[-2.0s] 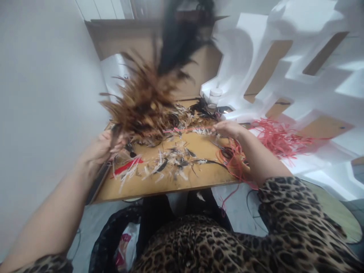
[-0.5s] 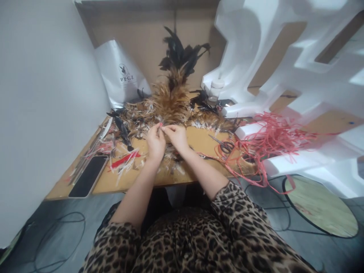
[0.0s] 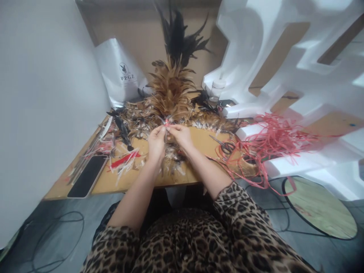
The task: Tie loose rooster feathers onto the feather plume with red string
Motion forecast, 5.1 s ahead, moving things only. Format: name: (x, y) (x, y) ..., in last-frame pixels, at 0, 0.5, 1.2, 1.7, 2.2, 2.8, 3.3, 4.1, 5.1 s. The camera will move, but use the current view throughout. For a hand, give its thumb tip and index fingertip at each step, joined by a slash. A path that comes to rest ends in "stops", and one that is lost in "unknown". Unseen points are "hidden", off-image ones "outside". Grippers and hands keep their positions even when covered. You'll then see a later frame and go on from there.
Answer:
brown and black feather plume: (172, 87) (165, 95) (161, 97) (166, 99) (170, 96) (170, 96) (170, 95) (174, 91) (177, 91)
red string: (167, 124) (174, 133) (173, 135) (175, 136) hidden hidden hidden hidden hidden
small brown feather tuft: hidden hidden (221, 123) (204, 114) (173, 125) (172, 125) (171, 124) hidden hidden
left hand: (166, 127)/(167, 127) (167, 130)/(166, 131) (164, 131)/(163, 132) (169, 133)/(168, 133) (170, 134)/(170, 135) (169, 133)/(171, 137) (170, 134)/(170, 136) (163, 133)/(162, 130) (166, 136)/(166, 130)
right hand: (166, 128)/(167, 128) (179, 132)/(179, 137) (221, 129)/(224, 130) (203, 124)/(209, 129) unknown

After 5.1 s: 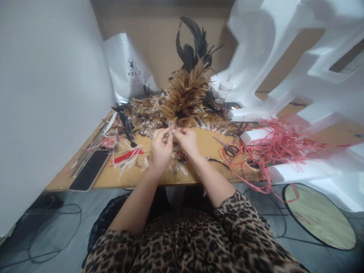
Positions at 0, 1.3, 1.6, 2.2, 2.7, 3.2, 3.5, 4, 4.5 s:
brown and black feather plume: (187, 89) (191, 93) (188, 90) (179, 93) (168, 95) (169, 95) (170, 98) stops
small brown feather tuft: hidden hidden hidden hidden hidden hidden (219, 122) (217, 121) (202, 114)
left hand: (172, 134)/(172, 128) (170, 138)/(171, 128) (173, 133)/(172, 129) (173, 134)/(173, 131) (175, 137)/(175, 136) (172, 135)/(171, 135) (173, 137)/(172, 137) (173, 137)/(172, 137) (176, 136)/(175, 137)
right hand: (172, 130)/(173, 134) (170, 131)/(172, 137) (176, 131)/(176, 135) (171, 134)/(173, 136) (171, 133)/(172, 135) (185, 134)/(187, 140) (216, 130)/(215, 132) (217, 128)/(218, 128) (203, 123)/(204, 124)

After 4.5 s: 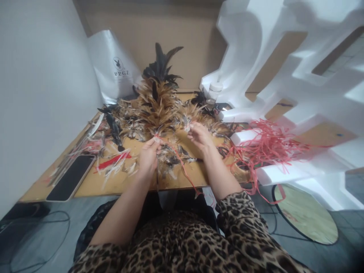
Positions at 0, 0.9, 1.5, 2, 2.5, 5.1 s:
brown and black feather plume: (156, 101) (158, 101) (158, 101) (158, 100) (161, 98) (147, 86)
red string: (181, 162) (183, 172) (183, 173) (183, 174) (173, 173) (147, 135)
small brown feather tuft: (188, 117) (160, 129) (159, 130) (158, 130) hidden hidden
left hand: (162, 140)/(162, 141) (161, 139)/(164, 141) (161, 140)/(164, 141) (159, 140)/(162, 143) (153, 140)/(155, 140) (136, 139)/(136, 142)
right hand: (190, 126)/(192, 127) (162, 137)/(164, 138) (161, 138)/(163, 139) (160, 139)/(162, 137) (157, 142)/(156, 146) (146, 138)/(145, 134)

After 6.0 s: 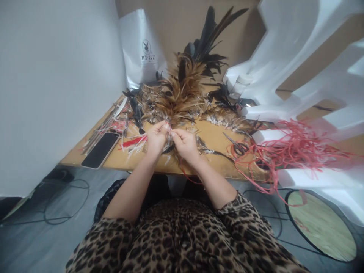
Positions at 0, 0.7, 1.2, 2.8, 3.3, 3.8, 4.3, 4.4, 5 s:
brown and black feather plume: (184, 83) (177, 66) (189, 69) (193, 69) (200, 72) (193, 75) (184, 78) (182, 77) (176, 65)
red string: (183, 170) (186, 163) (186, 163) (189, 160) (190, 160) (193, 159) (198, 146) (197, 146) (194, 136)
small brown feather tuft: hidden hidden hidden hidden hidden hidden hidden (230, 117) (224, 112)
left hand: (170, 125)/(170, 124) (167, 118)/(166, 112) (172, 121)/(169, 120) (177, 123)/(177, 119) (181, 126)/(181, 117) (184, 121)/(184, 122) (179, 118)/(178, 119) (181, 115)/(179, 115) (178, 106)/(177, 107)
right hand: (172, 133)/(167, 136) (173, 121)/(168, 121) (172, 120)/(170, 122) (179, 125)/(176, 125) (180, 123)/(178, 124) (181, 125)/(180, 125) (216, 126)/(215, 131) (223, 123)/(221, 126) (224, 117)/(223, 119)

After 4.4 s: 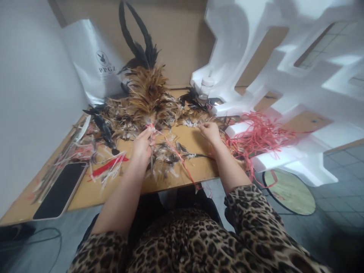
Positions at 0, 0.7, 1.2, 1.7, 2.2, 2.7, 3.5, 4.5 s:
brown and black feather plume: (147, 89) (138, 79) (141, 74) (157, 74) (156, 73) (160, 77) (189, 88) (183, 98)
red string: (179, 155) (173, 146) (176, 148) (178, 150) (179, 151) (174, 154) (189, 145) (236, 84)
small brown feather tuft: (203, 119) (197, 115) (157, 112) (160, 114) (157, 114) hidden hidden hidden
left hand: (154, 128)/(153, 128) (150, 119)/(150, 120) (151, 121)/(151, 119) (153, 122)/(156, 122) (156, 124)/(156, 120) (153, 124)/(153, 120) (158, 129)/(156, 119) (148, 132)/(146, 130)
right hand: (198, 126)/(198, 129) (198, 120)/(198, 121) (159, 119)/(166, 124) (157, 120)/(161, 123) (155, 120)/(160, 118) (156, 124)/(157, 128) (158, 114)/(158, 119) (243, 70)/(244, 84)

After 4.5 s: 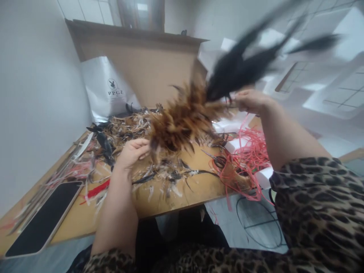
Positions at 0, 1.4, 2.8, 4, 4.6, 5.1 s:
brown and black feather plume: (185, 115) (156, 101) (163, 95) (158, 97) (153, 98) (153, 98)
red string: (230, 105) (151, 137) (159, 134) (160, 140) (171, 148) (171, 147)
left hand: (151, 147)/(150, 145) (152, 138)/(150, 137) (160, 139)/(159, 133) (155, 137)/(154, 139) stops
right hand: (235, 94)/(237, 104) (154, 141)/(150, 142) (159, 137)/(159, 138) (162, 138)/(165, 144) (192, 140)/(193, 140) (188, 132)/(188, 135)

